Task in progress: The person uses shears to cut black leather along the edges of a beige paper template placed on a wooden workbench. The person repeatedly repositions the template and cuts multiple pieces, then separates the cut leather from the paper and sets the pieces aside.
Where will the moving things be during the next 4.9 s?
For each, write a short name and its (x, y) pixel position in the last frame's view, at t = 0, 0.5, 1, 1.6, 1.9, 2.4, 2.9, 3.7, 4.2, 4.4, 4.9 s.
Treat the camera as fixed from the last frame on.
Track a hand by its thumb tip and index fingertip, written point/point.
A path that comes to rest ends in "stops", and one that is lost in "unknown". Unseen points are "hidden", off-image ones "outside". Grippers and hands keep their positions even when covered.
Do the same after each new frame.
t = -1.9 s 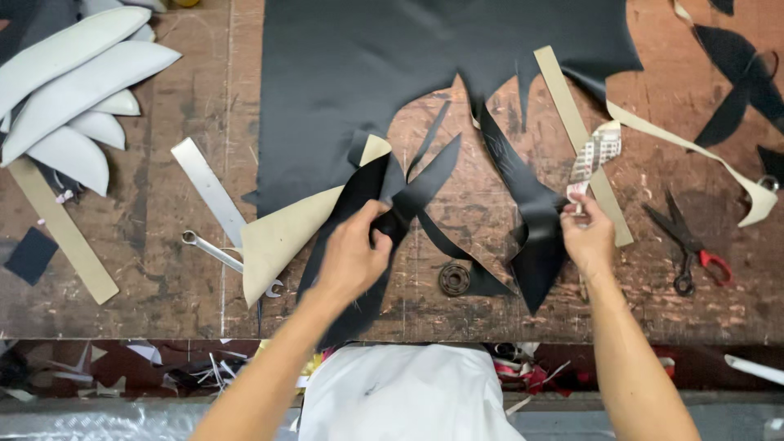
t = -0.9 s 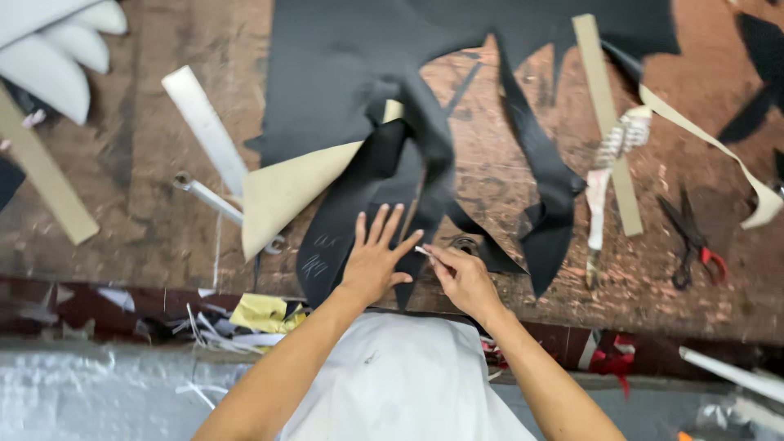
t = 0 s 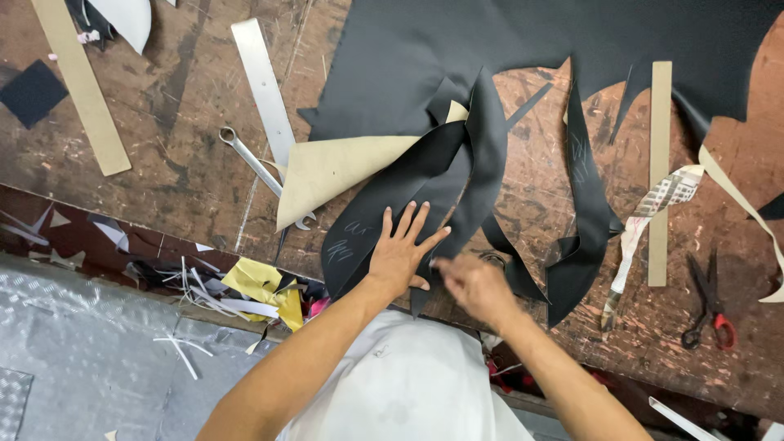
white marking pencil: (436, 263) (447, 269) (459, 234) (468, 252) (604, 249) (683, 245) (602, 141) (501, 203) (535, 205) (554, 265) (726, 430)
wide curved black leather piece: (361, 223) (361, 223) (361, 223) (361, 223) (397, 201) (409, 211) (409, 216) (439, 207) (482, 213) (522, 248) outside
curved black leather piece with beige back: (588, 190) (588, 190) (588, 190) (588, 190) (582, 211) (610, 233) (489, 193) (479, 182) hidden hidden hidden
left hand: (425, 287)/(450, 226) (423, 288)/(452, 223) (419, 285)/(451, 215) (421, 285)/(455, 214) (420, 212)/(402, 174) (402, 206)/(387, 173) (410, 204)/(395, 184) (434, 219)/(415, 182) (458, 222)/(458, 215) (496, 231)/(504, 229) (665, 381)/(656, 371)
right hand: (451, 267)/(442, 254) (454, 269)/(446, 256) (464, 250)/(461, 236) (472, 251)/(469, 237) (578, 258)/(591, 244) (611, 273)/(653, 253) (570, 144)/(575, 136) (477, 204)/(498, 194) (507, 209)/(534, 187) (525, 267)/(551, 242) (657, 415)/(706, 407)

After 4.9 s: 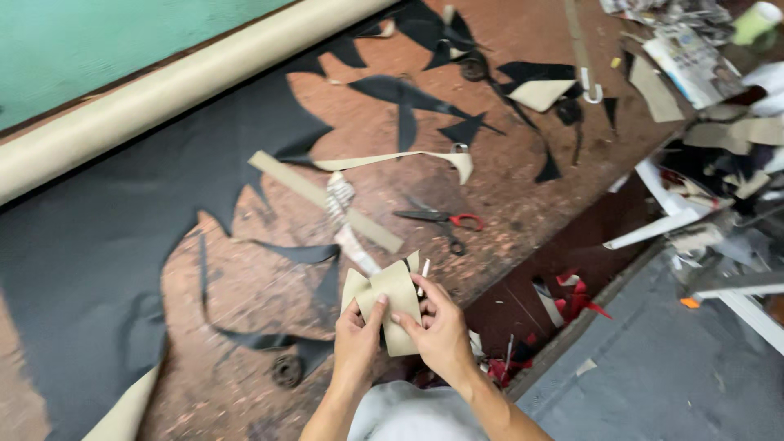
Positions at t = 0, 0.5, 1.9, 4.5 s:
white marking pencil: (424, 273) (619, 203) (728, 103) hidden
wide curved black leather piece: (390, 304) (522, 264) (693, 117) hidden
newspaper pattern strip: (343, 223) (343, 223) (343, 223) (416, 250)
left hand: (381, 298)/(386, 292) (527, 283)/(520, 287) (731, 106)/(722, 110) (465, 208)/(454, 221)
right hand: (396, 317)/(409, 277) (602, 234)/(604, 206) (737, 124)/(730, 102) (603, 139)/(594, 147)

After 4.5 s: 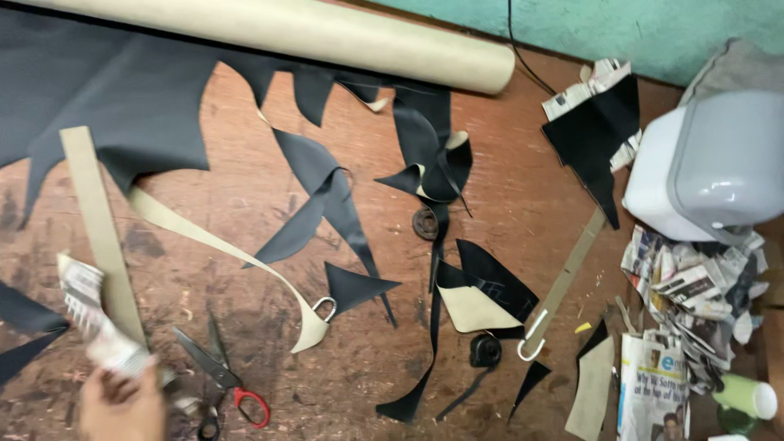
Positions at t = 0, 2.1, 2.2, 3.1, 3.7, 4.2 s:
white marking pencil: hidden outside (758, 333) (584, 260) (560, 257) (535, 353)
large angular black leather piece: (594, 135) hidden (454, 195) (418, 390) (411, 404) (485, 438)
beige template with black back: (500, 279) (500, 279) (500, 279) (500, 279) (506, 258) (518, 375)
folded beige and black leather piece: (475, 310) (475, 310) (475, 310) (530, 279) (596, 237) (596, 237)
left hand: (164, 354)/(134, 355) (558, 160)/(536, 169) (465, 235)/(431, 235) outside/(359, 419) outside/(388, 439) outside/(468, 413)
right hand: (473, 428)/(464, 417) outside (771, 329)/(764, 328) (566, 256)/(558, 244) (539, 257)/(559, 248) (515, 370)/(508, 350)

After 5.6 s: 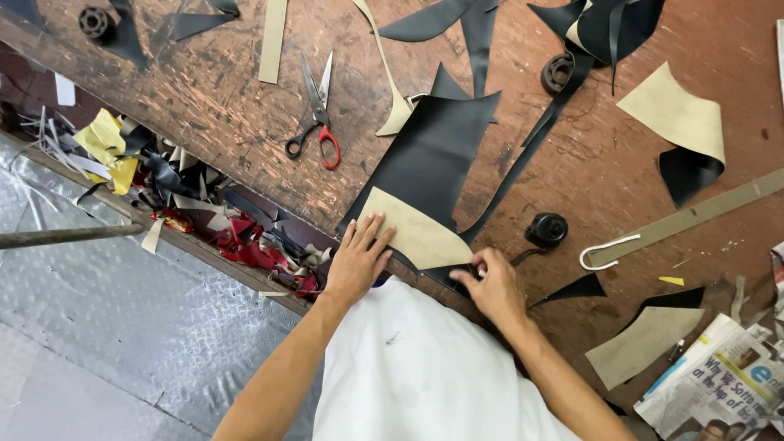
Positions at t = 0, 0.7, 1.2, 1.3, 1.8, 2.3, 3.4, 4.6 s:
white marking pencil: (480, 271) (494, 293) (485, 248) (497, 250) (555, 252) (481, 266) (485, 250) (482, 252)
beige template with black back: (414, 230) (415, 238) (411, 233) (409, 229) (408, 218) (405, 214) stops
long thin leather scrap strip: (508, 181) (508, 181) (515, 191) (521, 191) (580, 170) (578, 182) stops
left hand: (390, 255)/(393, 226) (386, 253)/(393, 229) (376, 240)/(374, 213) (370, 232)/(360, 204) (370, 221)/(349, 193) (370, 214)/(348, 189) (357, 204)/(345, 187) (361, 212)/(344, 196)
right hand: (456, 273)/(477, 265) (474, 290)/(487, 291) (468, 241)/(480, 235) (480, 241)/(493, 238) (537, 242)/(541, 243) (458, 260)/(474, 262) (463, 240)/(475, 249) (451, 251)/(471, 255)

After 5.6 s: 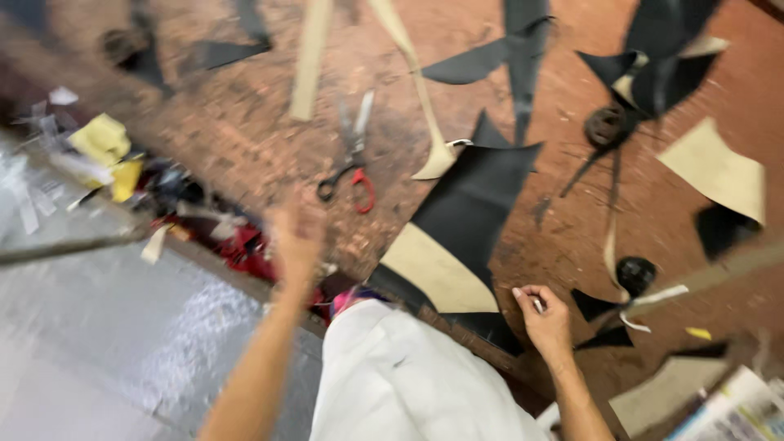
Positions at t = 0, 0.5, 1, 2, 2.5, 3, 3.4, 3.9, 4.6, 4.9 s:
shears with red and black handles: (353, 159) (353, 159) (393, 124) (551, 338) (362, 367) (343, 307) (356, 295) (355, 294) (368, 292) (372, 289)
white marking pencil: (538, 304) (541, 295) (544, 284) stops
round metal bearing weight: (122, 47) hidden hidden (436, 286) (394, 249) hidden hidden hidden hidden hidden
large angular black leather piece: (466, 211) (466, 211) (466, 211) (466, 211) (466, 211) (466, 211) (466, 192) (464, 191) (456, 192) (450, 188)
beige template with black back: (439, 272) (439, 272) (439, 272) (439, 272) (363, 244) (383, 239) (402, 295) stops
right hand: (518, 291)/(522, 292) (560, 231)/(568, 221) (365, 173)/(374, 152) (520, 367)/(518, 337) (333, 410)/(329, 400) (286, 306)/(294, 305) (307, 272)/(311, 277) (308, 268)/(310, 276) (324, 269)/(323, 277) (329, 267)/(327, 276)

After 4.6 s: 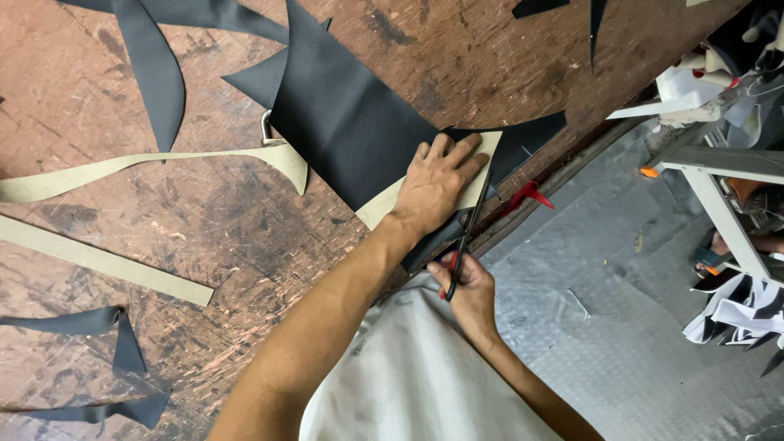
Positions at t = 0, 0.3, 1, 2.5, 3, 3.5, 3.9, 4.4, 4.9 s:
shears with red and black handles: (467, 233) (465, 228) (466, 226) (497, 243) (543, 188) (535, 167) (533, 159) (522, 152) (514, 144)
large angular black leather piece: (353, 120) (343, 124) (344, 128) (349, 128) (360, 119) (360, 119) (365, 116) (372, 114) (363, 106)
beige template with black back: (475, 174) (471, 175) (472, 178) (465, 184) (453, 170) stops
left hand: (463, 179)/(483, 157) (459, 177)/(482, 151) (459, 176)/(482, 146) (463, 186)/(493, 142) (458, 227)/(457, 199) (475, 215)/(462, 195) (475, 213)/(463, 192) (480, 200)/(454, 194) (481, 193)/(440, 203)
right hand: (431, 270)/(438, 269) (430, 265)/(438, 265) (433, 251)/(442, 250) (477, 276)/(482, 271) (584, 220)/(571, 204) (587, 185)/(568, 173) (591, 170)/(574, 164) (583, 154)/(567, 150) (573, 139)/(556, 133)

